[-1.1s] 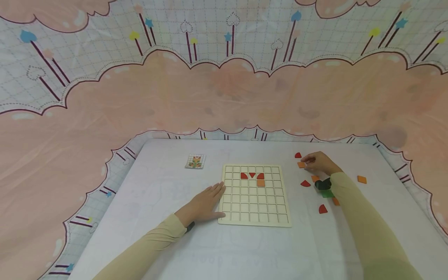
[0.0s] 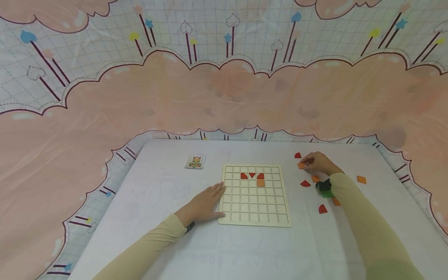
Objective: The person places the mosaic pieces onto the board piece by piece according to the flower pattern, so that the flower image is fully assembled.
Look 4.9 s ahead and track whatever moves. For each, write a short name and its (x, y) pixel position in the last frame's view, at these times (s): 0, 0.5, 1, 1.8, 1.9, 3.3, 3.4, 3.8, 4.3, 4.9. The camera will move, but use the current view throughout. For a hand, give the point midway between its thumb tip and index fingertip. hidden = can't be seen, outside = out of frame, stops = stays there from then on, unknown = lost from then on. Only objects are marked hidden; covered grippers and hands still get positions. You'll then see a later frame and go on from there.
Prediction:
orange square tile: (302, 166) (298, 163) (278, 166) (255, 179) stops
right hand: (297, 166) (293, 165) (273, 167) (251, 181) (250, 182) (251, 181) (253, 180) (269, 172) (299, 168) (311, 173)

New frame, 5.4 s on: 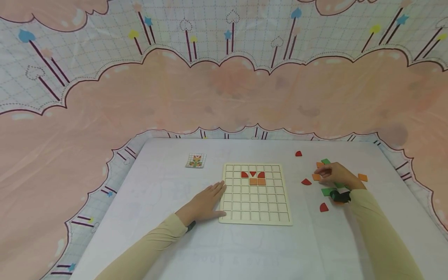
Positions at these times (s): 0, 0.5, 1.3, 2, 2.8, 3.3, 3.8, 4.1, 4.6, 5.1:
orange square tile: (317, 177) (317, 178) (297, 172) (256, 175) (246, 179) stops
right hand: (311, 178) (311, 179) (292, 174) (252, 176) (241, 181) (241, 182) (241, 182) (241, 181) (243, 181) (266, 174)

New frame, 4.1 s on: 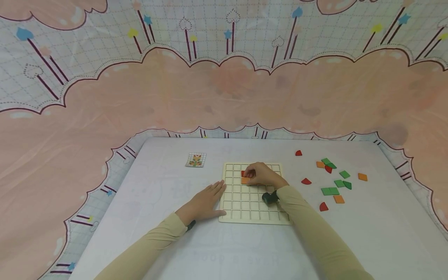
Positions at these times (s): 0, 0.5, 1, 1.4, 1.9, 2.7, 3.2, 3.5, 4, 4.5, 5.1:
right hand: (241, 181) (243, 180) (266, 174) (302, 169) (318, 163) (315, 166) (310, 167) stops

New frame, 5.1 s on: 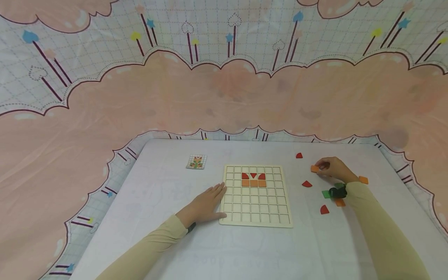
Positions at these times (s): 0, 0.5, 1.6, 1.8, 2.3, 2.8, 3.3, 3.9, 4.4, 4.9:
orange square tile: (315, 169) (304, 169) (259, 186) (256, 189) stops
right hand: (311, 171) (300, 171) (256, 188) (252, 189) (251, 191) (263, 185) (300, 181) (335, 181) (342, 186) (344, 189)

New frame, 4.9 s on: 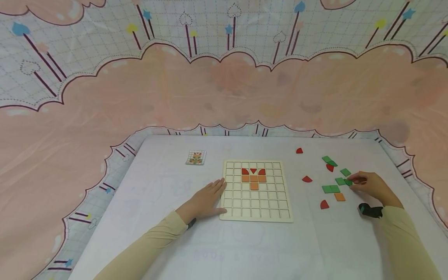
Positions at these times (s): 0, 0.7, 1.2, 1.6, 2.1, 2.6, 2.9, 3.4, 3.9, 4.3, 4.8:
green quarter-circle tile: (349, 182) (351, 182) (350, 181) (351, 182) (344, 177) (309, 171) (288, 174) (267, 183) (262, 186) stops
right hand: (344, 185) (348, 183) (345, 184) (345, 184) (339, 178) (305, 173) (282, 175) (262, 184) stops

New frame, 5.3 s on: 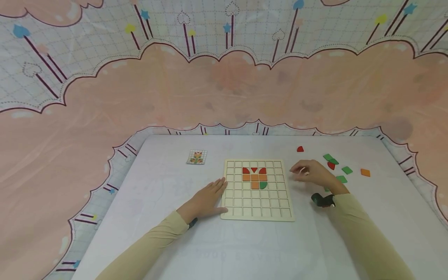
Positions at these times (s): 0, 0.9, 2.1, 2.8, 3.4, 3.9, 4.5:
green quarter-circle tile: (334, 161) (334, 161) (335, 163) (334, 163) (303, 162) (267, 175) (247, 183)
right hand: (287, 176) (331, 162) (331, 165) (330, 166) (300, 164) (263, 176) (243, 185)

